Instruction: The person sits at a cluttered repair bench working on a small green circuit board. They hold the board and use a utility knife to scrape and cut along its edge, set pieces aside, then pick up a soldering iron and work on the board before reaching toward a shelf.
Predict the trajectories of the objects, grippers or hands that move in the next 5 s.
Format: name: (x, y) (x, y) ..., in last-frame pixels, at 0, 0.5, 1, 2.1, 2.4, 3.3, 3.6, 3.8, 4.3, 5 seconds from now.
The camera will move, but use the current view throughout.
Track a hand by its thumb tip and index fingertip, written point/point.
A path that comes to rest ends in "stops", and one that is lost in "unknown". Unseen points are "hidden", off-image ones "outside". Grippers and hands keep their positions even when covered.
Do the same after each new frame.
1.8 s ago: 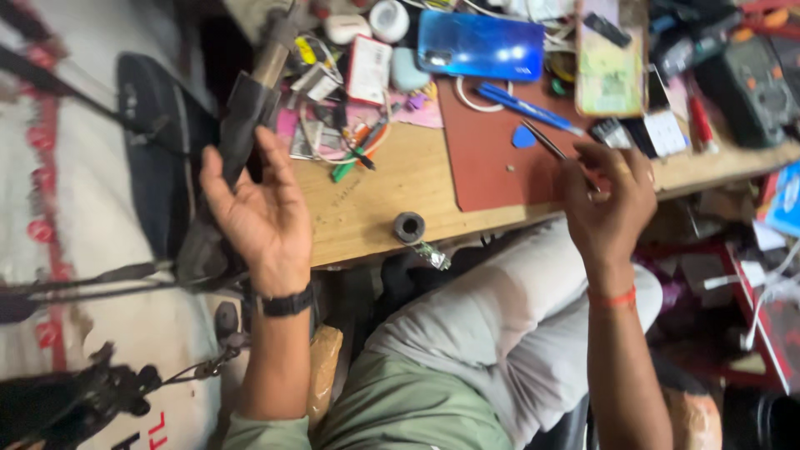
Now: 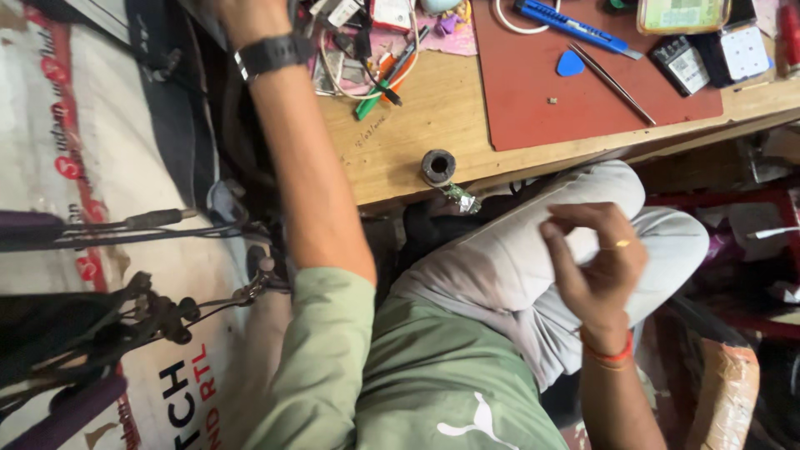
solder wire spool: (438, 166) (438, 166) (435, 141) (440, 95) stops
small green circuit board: (459, 198) (459, 198) (509, 169) (586, 108) (586, 108) (574, 101) hidden hidden hidden (554, 104)
blue utility knife: (575, 27) (575, 27) (575, 27) (575, 27) (575, 27) (575, 27) (575, 27) (575, 27) (575, 27) (562, 13)
crumpled silver foil piece: (466, 201) (466, 201) (523, 176) (596, 109) (596, 109) (579, 97) hidden hidden hidden (563, 92)
right hand: (546, 223)/(561, 211) (465, 222)/(486, 191) (527, 193)/(546, 164) (678, 153)/(697, 148) (638, 163)/(659, 157) (546, 157)/(627, 92) (644, 133)/(713, 120) (729, 124)/(774, 119) outside (604, 39)/(590, 0)

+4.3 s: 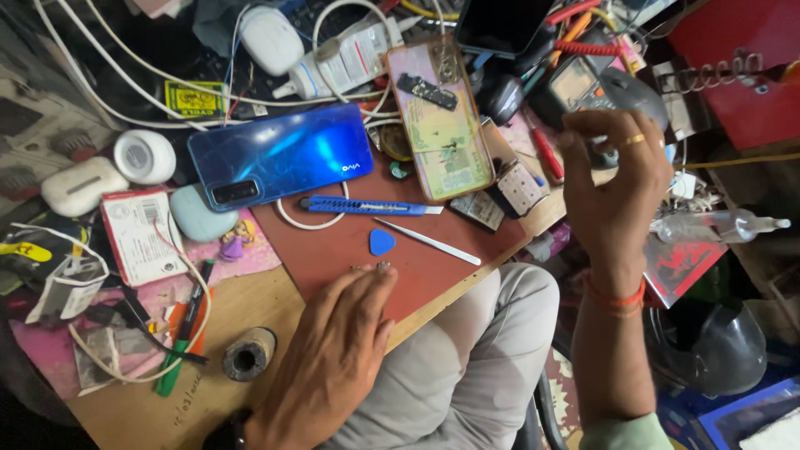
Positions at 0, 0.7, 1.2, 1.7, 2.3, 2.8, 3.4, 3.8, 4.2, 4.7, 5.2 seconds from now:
small green circuit board: hidden (379, 290) (382, 282) (389, 288) (390, 290) (396, 290) (404, 294) (392, 285) stops
blue utility knife: (369, 206) (349, 198) (509, 305) (484, 360) (475, 345) (451, 302) (462, 303) (480, 290) (528, 326) (486, 377) (462, 368)
crumpled silver foil piece: hidden (383, 275) (384, 278) (391, 284) (392, 285) (399, 293) (408, 302) (437, 273) (433, 255) stops
left hand: (389, 327)/(389, 275) (424, 401)/(431, 389) (384, 340)/(365, 308) (370, 329)/(365, 288) (369, 329)/(366, 293) (370, 330)/(369, 289) (378, 326)/(372, 301) (369, 321)/(367, 293) (376, 320)/(370, 298) (377, 320)/(373, 295) (375, 334)/(372, 296)
right hand: (566, 133)/(571, 125) (399, 215)/(370, 185) (484, 302)/(502, 285) (467, 368)/(481, 350) (447, 342)/(451, 334) (417, 309)/(407, 282) (431, 310)/(432, 301) (452, 270)/(456, 273) (503, 298)/(506, 279) (456, 361)/(463, 336) (418, 336)/(430, 337)

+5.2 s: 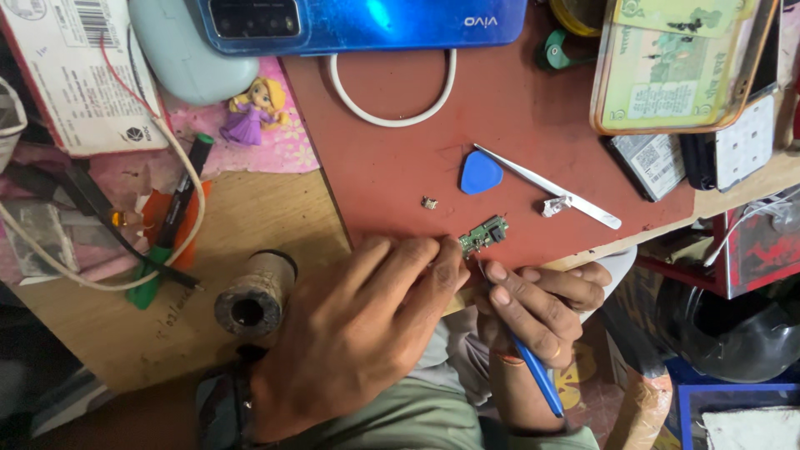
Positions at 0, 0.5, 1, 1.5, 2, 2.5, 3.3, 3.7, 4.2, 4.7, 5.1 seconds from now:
blue utility knife: (524, 347) (521, 345) (520, 345) (521, 343) (518, 342) (517, 343) (529, 346) (583, 359) (569, 379) (519, 373) (512, 369)
left hand: (433, 292)/(445, 242) (434, 285)/(445, 239) (433, 287)/(445, 238) (435, 284)/(444, 239) (441, 279)/(441, 239) (444, 279)/(445, 233) (453, 275)/(448, 232) stops
right hand: (475, 289)/(493, 297) (472, 290)/(486, 293) (470, 292)/(484, 291) (473, 294)/(488, 295) (463, 288)/(482, 286) (467, 293)/(484, 286) (481, 315)/(495, 298) (540, 328)/(607, 323) (537, 398)/(566, 333) (488, 312)/(509, 301) (484, 298)/(496, 293)

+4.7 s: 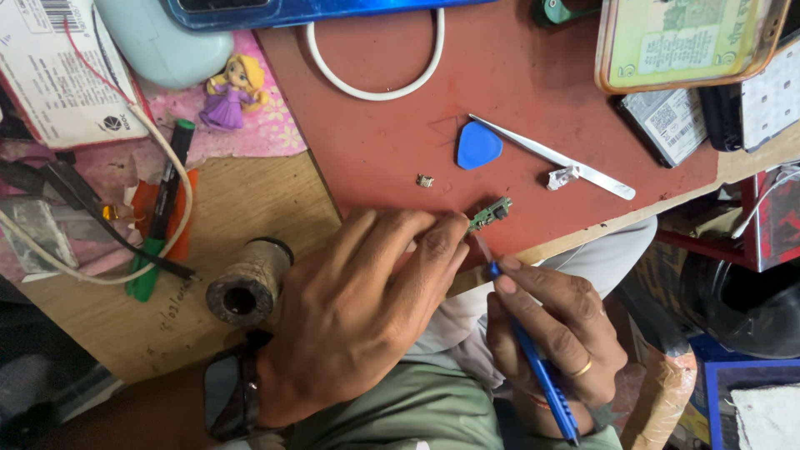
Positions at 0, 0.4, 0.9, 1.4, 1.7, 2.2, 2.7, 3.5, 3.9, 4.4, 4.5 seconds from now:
right hand: (496, 289)/(517, 276) (491, 275)/(503, 268) (493, 280)/(506, 268) (500, 280)/(508, 270) (503, 278)/(508, 270) (495, 284)/(502, 277) (503, 279)/(512, 275) (504, 287)/(511, 279) stops

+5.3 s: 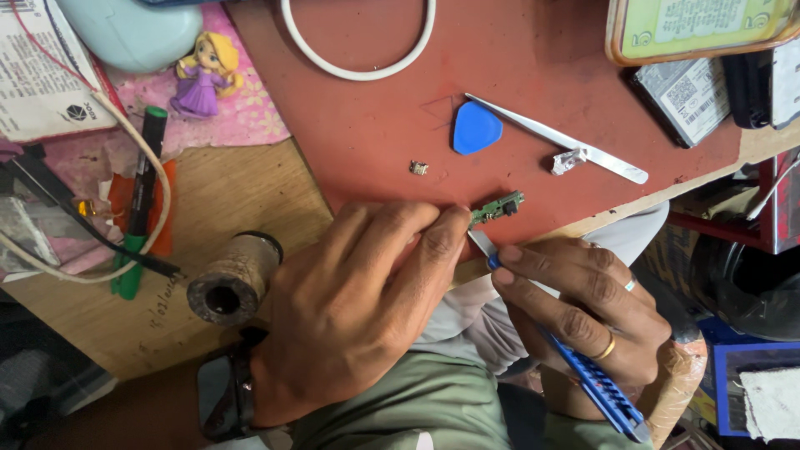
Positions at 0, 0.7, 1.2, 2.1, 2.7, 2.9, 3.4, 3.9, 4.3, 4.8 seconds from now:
blue utility knife: (562, 344) (565, 338) (574, 339) (558, 344) (553, 341) (557, 340) (556, 343) (550, 343) (544, 344) (539, 342)
left hand: (440, 247)/(455, 203) (442, 247)/(456, 204) (449, 242)/(456, 205) (457, 238)/(459, 205) stops
right hand: (499, 275)/(510, 270) (501, 272)/(515, 269) (507, 271)/(522, 266) (500, 257)/(524, 254) (499, 269)/(521, 266) (496, 261)/(519, 254) (498, 263)/(520, 259) (495, 265)/(516, 263) stops

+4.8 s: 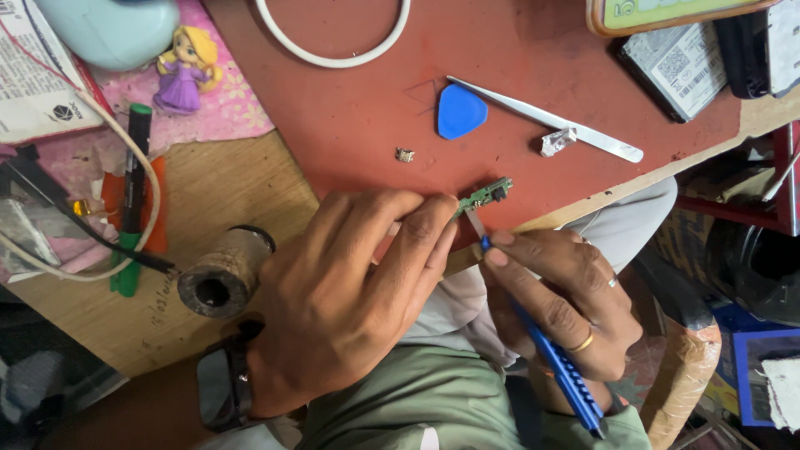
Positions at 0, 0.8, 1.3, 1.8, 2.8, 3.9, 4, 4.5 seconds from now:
small green circuit board: (480, 196) (481, 197) (480, 197) (484, 216) (454, 225) (460, 220) stops
blue utility knife: (536, 330) (540, 330) (546, 330) (623, 353) (622, 313) (567, 341) (560, 340) (548, 345)
left hand: (447, 225)/(444, 194) (446, 227)/(445, 195) (447, 224)/(444, 194) (429, 226)/(433, 207) (420, 259)/(430, 212) (433, 253)/(433, 210) stops
right hand: (486, 253)/(505, 250) (481, 267)/(502, 252) (486, 255)/(502, 252) (550, 282)/(574, 272) (545, 280)/(598, 264) (483, 256)/(521, 258) stops

